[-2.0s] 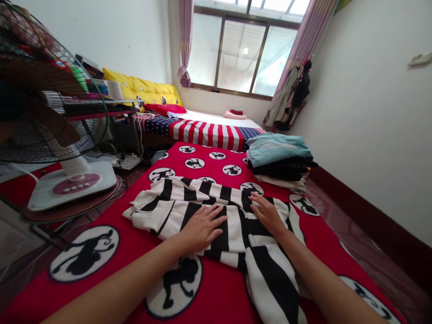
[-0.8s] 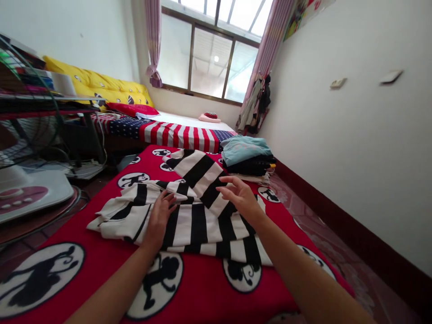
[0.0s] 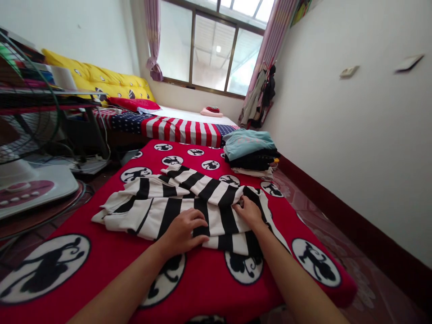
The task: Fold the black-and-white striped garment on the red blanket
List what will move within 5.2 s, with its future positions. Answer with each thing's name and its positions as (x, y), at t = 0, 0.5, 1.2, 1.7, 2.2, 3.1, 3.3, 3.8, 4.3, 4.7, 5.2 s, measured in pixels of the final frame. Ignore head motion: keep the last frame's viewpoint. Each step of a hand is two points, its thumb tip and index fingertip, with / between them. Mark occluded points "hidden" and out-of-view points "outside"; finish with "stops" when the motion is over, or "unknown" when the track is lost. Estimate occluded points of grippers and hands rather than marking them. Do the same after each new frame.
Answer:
left hand: (209, 236)/(208, 228) (208, 234)/(207, 236) (207, 239)/(206, 241) (206, 238)/(204, 240) (209, 236)/(209, 235) (205, 230)/(208, 214) stops
right hand: (234, 203)/(238, 200) (240, 207)/(240, 211) (241, 215)/(244, 210) (247, 219)/(248, 223) (250, 222)/(251, 225) (226, 215)/(229, 207) stops

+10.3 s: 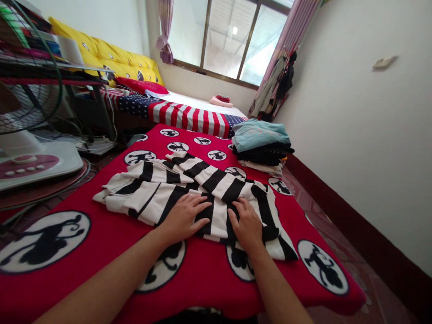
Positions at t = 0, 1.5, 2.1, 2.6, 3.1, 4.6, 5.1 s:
left hand: (208, 220)/(212, 205) (208, 220)/(213, 205) (208, 220)/(213, 206) (200, 194)/(204, 186) (204, 170)/(213, 165) (169, 186)/(182, 185) unknown
right hand: (230, 209)/(231, 203) (223, 204)/(221, 196) (231, 197)/(230, 185) (234, 197)/(231, 190) (233, 195)/(230, 199) (231, 197)/(230, 199) (235, 196)/(232, 197)

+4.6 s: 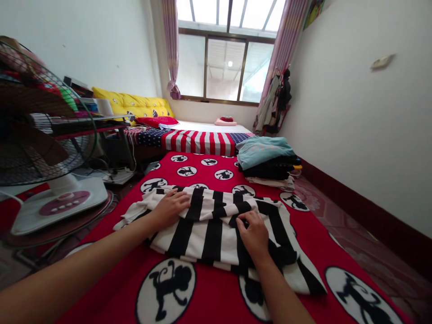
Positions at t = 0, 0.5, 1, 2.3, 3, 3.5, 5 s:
right hand: (240, 218)/(239, 220) (243, 217)/(241, 218) (232, 226)/(231, 216) (247, 199)/(248, 195) (224, 205)/(223, 197) (221, 211)/(225, 200) (222, 258)/(225, 232)

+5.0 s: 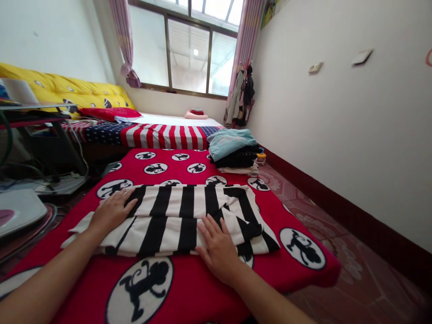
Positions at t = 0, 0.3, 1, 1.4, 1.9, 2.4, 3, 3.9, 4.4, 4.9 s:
black-and-white striped garment: (184, 217) (183, 217) (189, 219) (187, 218) (203, 213) (227, 211) (229, 214) (225, 215) (226, 201) (208, 213)
right hand: (198, 244)/(199, 221) (198, 248)/(196, 227) (188, 239)/(184, 228) (100, 259)/(96, 219) (118, 208)/(119, 206) (250, 202)/(250, 201) (277, 225)/(287, 215) (195, 260)/(199, 223) (221, 179)/(222, 172) (240, 185)/(243, 183)

